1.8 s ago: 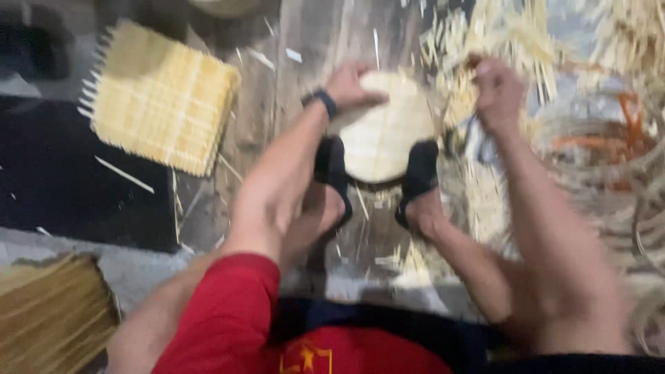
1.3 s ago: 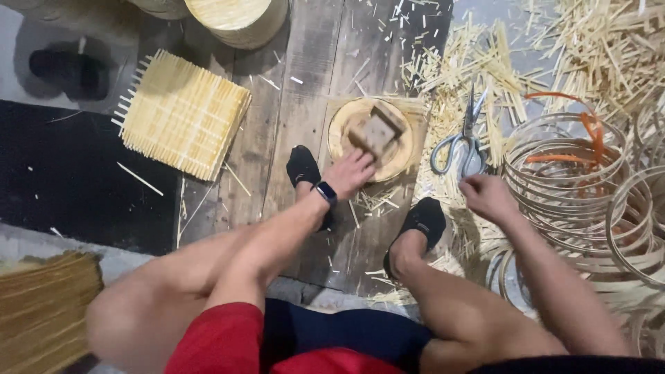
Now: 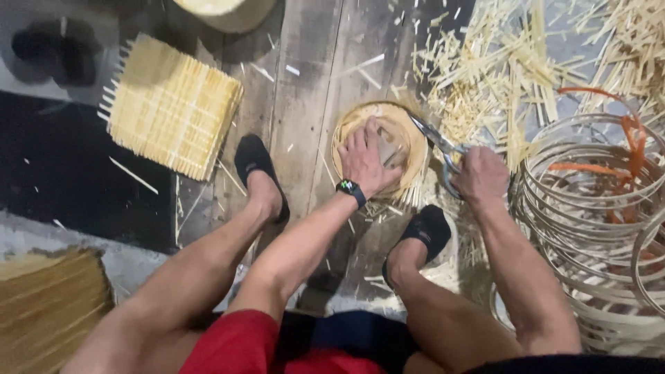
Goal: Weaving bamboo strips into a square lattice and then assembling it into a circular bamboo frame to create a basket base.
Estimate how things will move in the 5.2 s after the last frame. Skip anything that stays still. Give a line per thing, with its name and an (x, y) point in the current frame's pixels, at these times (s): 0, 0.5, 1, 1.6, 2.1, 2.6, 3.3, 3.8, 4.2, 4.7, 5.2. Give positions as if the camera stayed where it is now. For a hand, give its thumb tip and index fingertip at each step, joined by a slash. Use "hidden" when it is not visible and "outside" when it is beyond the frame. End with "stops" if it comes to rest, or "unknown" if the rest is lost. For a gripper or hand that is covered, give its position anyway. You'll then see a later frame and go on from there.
large metal scissors: (445, 149) (448, 149) (440, 141) (447, 144) (440, 139) (435, 137) (440, 142) (449, 133) (448, 134) (480, 126) (480, 126)
round wooden mold with block handle: (381, 148) (382, 152) (386, 154) (380, 156) (373, 151) (381, 156) (373, 151) (375, 151) (374, 153) (387, 162) (387, 158)
round woven bamboo base with rim: (381, 148) (382, 152) (386, 154) (380, 156) (373, 151) (381, 156) (373, 151) (375, 151) (374, 153) (387, 162) (387, 158)
left hand: (399, 168)/(368, 116) (389, 186)/(393, 127) (397, 176)/(385, 123) (378, 183)/(404, 137) (396, 166)/(358, 120) (388, 187)/(388, 125) (388, 182)/(387, 124) (378, 178)/(400, 137) (371, 179)/(404, 153) (394, 119)/(388, 115) (347, 127)/(344, 126)
right hand: (450, 166)/(473, 168) (453, 161)/(481, 157) (451, 156)/(475, 148) (452, 162)/(480, 152) (449, 151)/(475, 145) (443, 150)/(470, 142) (450, 155)/(473, 155) (458, 154)/(477, 149) (460, 155)/(475, 159) (428, 158)/(433, 156) (430, 169)/(438, 171)

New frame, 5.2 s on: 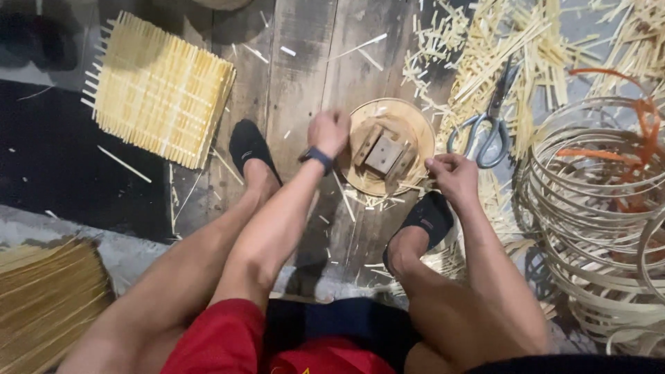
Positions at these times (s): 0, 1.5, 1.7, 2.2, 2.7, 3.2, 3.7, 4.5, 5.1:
round wooden mold with block handle: (387, 148) (386, 142) (394, 143) (416, 141) (460, 164) (391, 122) (389, 123) (383, 120) hidden
round woven bamboo base with rim: (387, 148) (383, 135) (389, 136) (379, 149) hidden hidden hidden hidden hidden
woven bamboo lattice mat: (161, 90) (161, 90) (161, 90) (161, 90) (161, 90) (161, 90) (159, 89) (165, 99) (383, 127)
left hand: (346, 114)/(342, 113) (345, 139)/(353, 126) (345, 135)/(348, 131) (334, 148)/(329, 143) (350, 30)/(353, 24) (340, 121)/(338, 114) (216, 126)/(199, 122) (191, 119)/(185, 112) (361, 202)/(371, 191)
right hand: (430, 161)/(438, 162) (373, 164)/(422, 138) (373, 166)/(420, 142) (430, 156)/(443, 134) (474, 184)/(490, 156) (422, 150)/(410, 149) (407, 171)/(402, 177) (441, 162)/(427, 164) (438, 136)/(440, 143)

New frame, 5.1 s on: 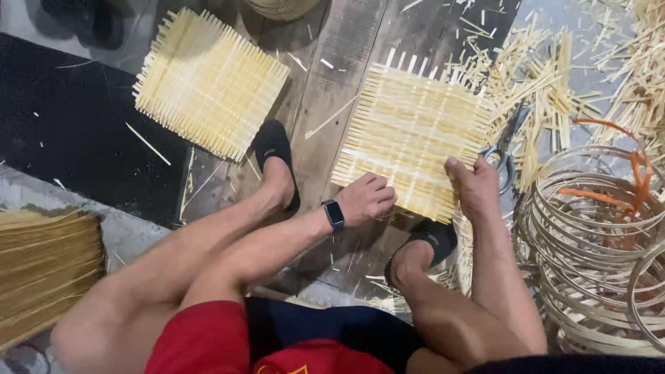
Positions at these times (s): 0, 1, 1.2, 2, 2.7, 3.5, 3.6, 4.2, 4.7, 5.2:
bamboo hoop: hidden hidden hidden hidden outside (456, 206) (447, 227) (434, 176) (433, 171) (416, 135)
left hand: (380, 208)/(392, 198) (363, 132)/(345, 117) (384, 165)/(397, 124) (377, 185)/(403, 158) (397, 181)/(403, 145) (441, 142)/(447, 153) (438, 121)/(446, 159) (394, 105)/(414, 122) (394, 101)/(385, 122) (364, 114)/(360, 110)
right hand: (455, 158)/(454, 165) (443, 161)/(450, 162) (443, 162)/(451, 164) (553, 213)/(576, 203) outside (462, 157)/(473, 147) (444, 166)/(450, 153) (511, 125)/(504, 125) (519, 131)/(500, 155) (470, 147)/(473, 144)

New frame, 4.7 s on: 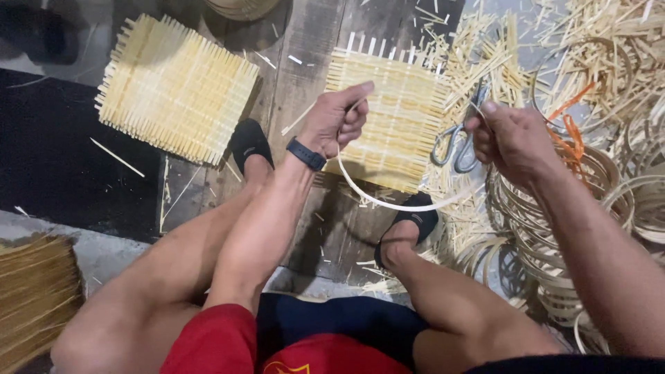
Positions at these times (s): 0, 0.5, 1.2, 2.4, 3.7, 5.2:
large metal scissors: (464, 127) (464, 127) (464, 127) (464, 127) (464, 127) (479, 135)
woven bamboo lattice mat: (384, 117) (384, 117) (384, 117) (387, 134) (387, 118) (381, 135)
bamboo hoop: (412, 151) (391, 120) (383, 129) (377, 143) (382, 131) (364, 137)
left hand: (367, 85)/(360, 107) (339, 104)/(334, 101) (335, 117)/(331, 113) (361, 101)/(355, 87) (393, 76)/(385, 82) (387, 149)/(343, 105)
right hand: (488, 103)/(473, 128) (444, 125)/(447, 122) (431, 135)/(436, 133) (403, 149)/(422, 132) (412, 86)/(409, 91) (452, 169)/(478, 159)

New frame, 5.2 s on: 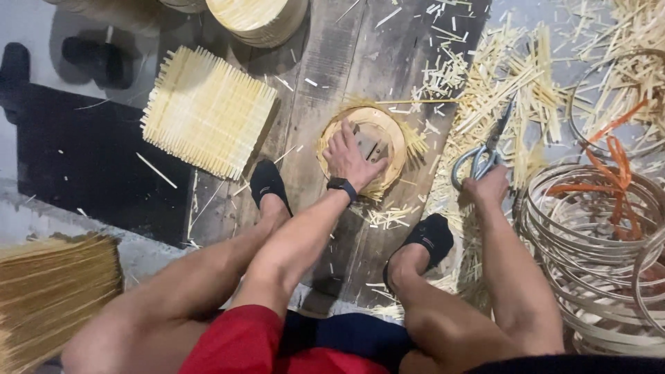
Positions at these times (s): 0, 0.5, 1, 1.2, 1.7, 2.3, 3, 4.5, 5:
large metal scissors: (490, 145) (477, 159) (452, 186) (443, 171) (446, 158) (449, 155) (450, 153) (432, 155) (441, 152)
round wooden mold with block handle: (363, 149) (377, 149) (380, 154) (382, 156) (387, 161) (388, 162) (385, 161) (383, 171) (382, 165)
woven bamboo lattice mat: (366, 149) (379, 154) (382, 156) (384, 158) (388, 163) (386, 162) (385, 161) (383, 169) (382, 165)
bamboo hoop: (363, 149) (377, 149) (380, 154) (382, 156) (387, 161) (388, 162) (385, 161) (383, 171) (382, 165)
left hand: (387, 160)/(341, 118) (375, 188)/(393, 139) (397, 178)/(388, 126) (395, 182)/(388, 129) (389, 186)/(400, 135) (399, 177)/(378, 129) (374, 183)/(399, 141) (370, 200)/(403, 153) (380, 192)/(394, 143)
right hand: (464, 181)/(494, 170) (448, 182)/(459, 186) (439, 200)/(455, 208) (439, 188)/(470, 182) (455, 178)/(476, 174) (450, 172)/(477, 163) (460, 171)/(481, 164) (445, 171)/(467, 166) (454, 167)/(472, 163)

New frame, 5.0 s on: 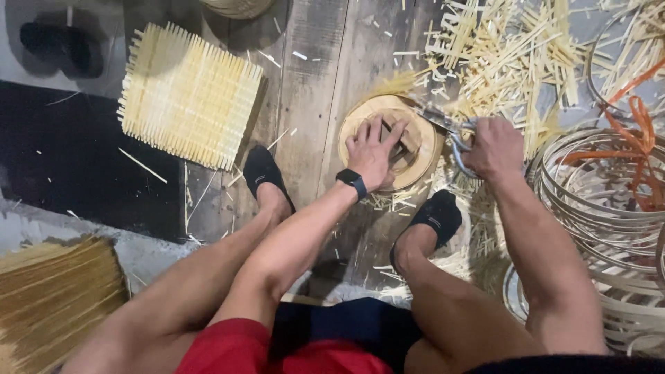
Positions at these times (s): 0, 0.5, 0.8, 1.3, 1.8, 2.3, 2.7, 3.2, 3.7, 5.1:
large metal scissors: (452, 126) (453, 127) (445, 121) (468, 124) (507, 105) stops
round wooden mold with block handle: (388, 142) (387, 145) (387, 141) (382, 143) (392, 149) (390, 151) (394, 155) (401, 136) (407, 138) (478, 144)
woven bamboo lattice mat: (388, 142) (387, 145) (387, 141) (382, 143) hidden hidden hidden hidden (402, 113) (363, 141)
bamboo hoop: (388, 142) (387, 145) (387, 141) (382, 143) (392, 149) (390, 151) (394, 155) (401, 136) (404, 124) (363, 141)
left hand: (387, 171)/(401, 118) (390, 181)/(410, 125) (408, 172)/(411, 121) (385, 177)/(413, 146) (400, 105)/(392, 99) (405, 107)/(389, 100) (358, 135)/(354, 133) (363, 158)/(370, 157) (367, 150)/(370, 140) (324, 149)/(322, 146)
right hand: (466, 140)/(486, 134) (466, 146)/(484, 135) (458, 143)/(481, 129) (473, 141)/(485, 136) (437, 144)/(445, 140) (434, 147)/(438, 150) (434, 167)/(434, 168) (428, 168)/(424, 170) (435, 144)/(452, 132) (506, 165)/(489, 132)

